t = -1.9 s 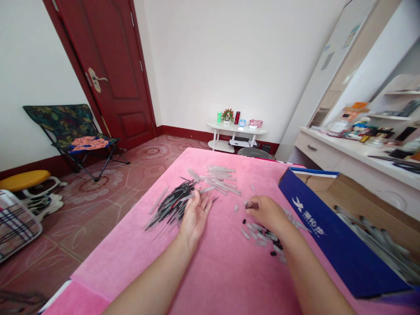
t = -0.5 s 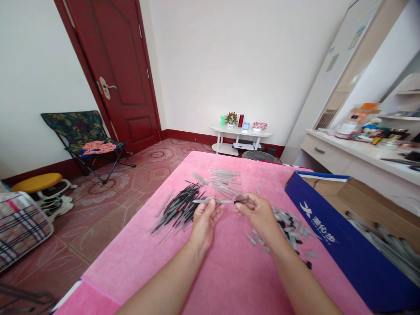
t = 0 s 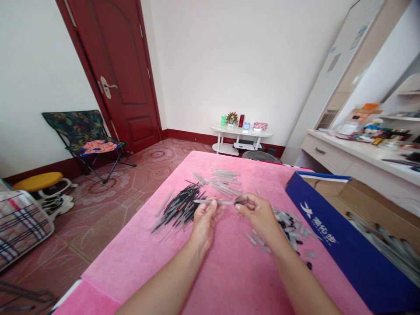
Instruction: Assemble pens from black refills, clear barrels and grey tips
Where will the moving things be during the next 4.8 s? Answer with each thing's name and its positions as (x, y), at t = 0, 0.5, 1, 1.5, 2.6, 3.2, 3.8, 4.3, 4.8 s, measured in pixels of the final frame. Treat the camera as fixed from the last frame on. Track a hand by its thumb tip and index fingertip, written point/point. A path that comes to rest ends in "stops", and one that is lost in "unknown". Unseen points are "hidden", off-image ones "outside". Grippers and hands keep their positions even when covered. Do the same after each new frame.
clear pen barrel with refill: (213, 202) (216, 204) (214, 203) (215, 204) (221, 206) (233, 209) (228, 208) (228, 205) (233, 210)
translucent grey pen tip: hidden hidden hidden hidden hidden (255, 201) (247, 201) (232, 210) (253, 197)
left hand: (216, 203)/(215, 200) (219, 205)/(219, 201) (217, 204)/(216, 201) (217, 204)/(217, 201) (222, 205)/(228, 204) (233, 213)/(235, 209) (228, 210)/(232, 206) (225, 209)/(229, 205) (231, 212)/(234, 209)
right hand: (238, 206)/(237, 202) (240, 201)/(239, 214) (237, 203)/(237, 211) (236, 204)/(237, 215) (260, 232)/(258, 232) (255, 203)/(253, 199) (249, 202)/(248, 200) (232, 209)/(231, 209) (255, 197)/(254, 201)

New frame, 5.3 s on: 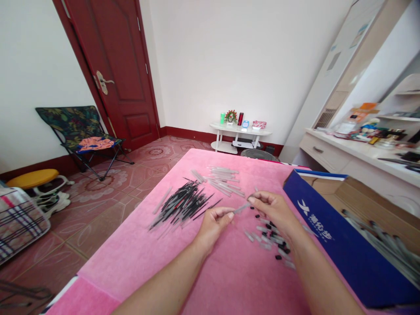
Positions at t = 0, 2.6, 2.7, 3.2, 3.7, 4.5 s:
clear pen barrel: hidden hidden hidden hidden (189, 186) (172, 183)
left hand: (235, 214)/(237, 212) (225, 206)/(231, 214) (226, 209)/(230, 222) (230, 214)/(234, 230) (196, 187)/(200, 189) (183, 183)/(187, 184)
right hand: (250, 199)/(250, 202) (292, 201)/(292, 201) (267, 204)/(266, 204) (230, 197)/(230, 197) (215, 207)/(211, 202) (208, 211)/(202, 212)

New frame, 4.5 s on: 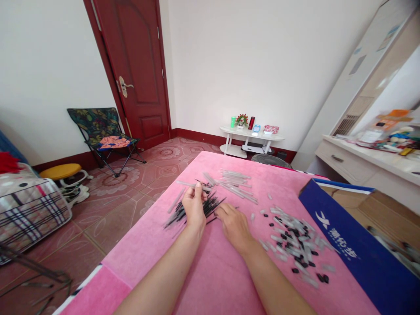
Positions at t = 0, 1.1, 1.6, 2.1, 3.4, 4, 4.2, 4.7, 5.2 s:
clear pen barrel: (189, 185) (215, 201) (220, 203) (221, 204) (223, 205) (223, 205) (223, 205) (223, 205) (232, 207)
black pen refill: (213, 220) (244, 195) hidden hidden hidden hidden hidden hidden hidden
black pen end plug: hidden hidden hidden (252, 201) (244, 207) (242, 206) (242, 206) (244, 209) (230, 225)
left hand: (200, 185)/(203, 187) (224, 200)/(222, 198) (226, 202)/(225, 201) (228, 203)/(228, 202) (232, 207)/(231, 203) (232, 207)/(230, 204) (231, 206)/(230, 204) (231, 207)/(231, 203) (233, 206)/(238, 201)
right hand: (223, 215)/(216, 216) (267, 191)/(268, 185) (274, 220)/(272, 219) (255, 205)/(252, 202) (247, 202)/(248, 215) (244, 205)/(244, 213) (245, 205)/(244, 213) (248, 203)/(247, 219) (270, 215)/(261, 207)

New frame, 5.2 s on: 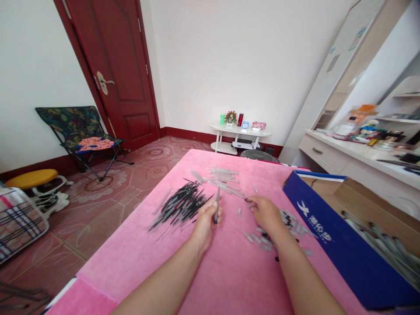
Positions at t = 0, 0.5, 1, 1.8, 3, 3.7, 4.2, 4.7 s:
clear pen barrel: (217, 203) (224, 202) (223, 203) (229, 203) (226, 208) (227, 207) (370, 186) hidden
black pen end plug: (215, 221) hidden hidden hidden (210, 220) (214, 217) (349, 205) hidden
translucent grey pen tip: hidden hidden hidden (244, 194) (241, 198) (239, 194) (399, 161) hidden
left hand: (218, 202)/(223, 196) (221, 204)/(225, 208) (221, 204)/(224, 210) (223, 205)/(227, 206) (225, 215)/(227, 212) (228, 212)/(230, 207) (212, 203)/(226, 205) (208, 201)/(221, 205)
right hand: (255, 207)/(247, 201) (251, 203)/(246, 200) (241, 206)/(241, 201) (245, 193)/(245, 191) (239, 199)/(241, 199) (235, 198)/(240, 190) (379, 162)/(415, 154) (303, 195)/(303, 191)

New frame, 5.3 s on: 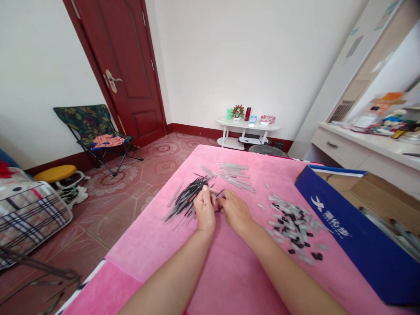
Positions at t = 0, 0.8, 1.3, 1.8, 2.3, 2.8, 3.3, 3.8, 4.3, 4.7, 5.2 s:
black pen refill: (219, 193) (244, 196) (227, 194) (225, 193) (227, 194) (227, 195) (229, 196) (221, 190) (236, 180) (247, 187) (249, 188)
clear pen barrel: hidden hidden hidden hidden hidden hidden (246, 183) (211, 189) stops
left hand: (207, 189)/(218, 194) (242, 202)/(242, 203) (229, 195)/(228, 191) (229, 194)/(227, 193) (229, 194)/(227, 193) (229, 194)/(228, 194) (231, 196)/(231, 194) (223, 192)/(223, 187) (217, 188)/(215, 184) stops
right hand: (225, 205)/(221, 207) (253, 194)/(250, 188) (250, 219)/(247, 218) (251, 209)/(248, 209) (249, 205)/(248, 205) (256, 187)/(249, 186) (257, 191)/(255, 188) (239, 199)/(238, 201) (255, 188)/(252, 190) (270, 192)/(270, 196) (272, 192)/(272, 196)

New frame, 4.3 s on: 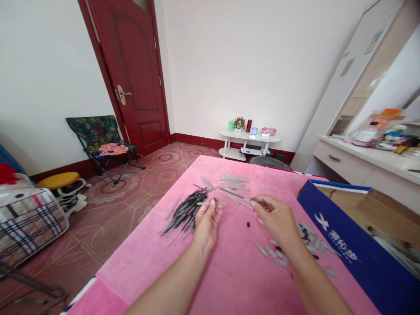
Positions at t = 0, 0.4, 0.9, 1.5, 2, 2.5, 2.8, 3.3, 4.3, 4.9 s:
black pen refill: (235, 194) (246, 202) (248, 203) (244, 207) (238, 213) hidden hidden hidden hidden hidden
clear pen barrel: (210, 204) (209, 204) (210, 204) (216, 206) (221, 211) stops
left hand: (215, 202)/(214, 197) (213, 202)/(210, 196) (214, 202)/(210, 196) (221, 206)/(218, 199) (228, 211)/(226, 205) stops
right hand: (254, 204)/(251, 205) (269, 208)/(269, 212) (271, 209)/(271, 212) (271, 210)/(269, 212) (256, 208)/(252, 202) (294, 198)/(293, 195) (282, 216)/(278, 216) (278, 222)/(274, 219) (246, 211)/(245, 211) (245, 216)/(242, 212)

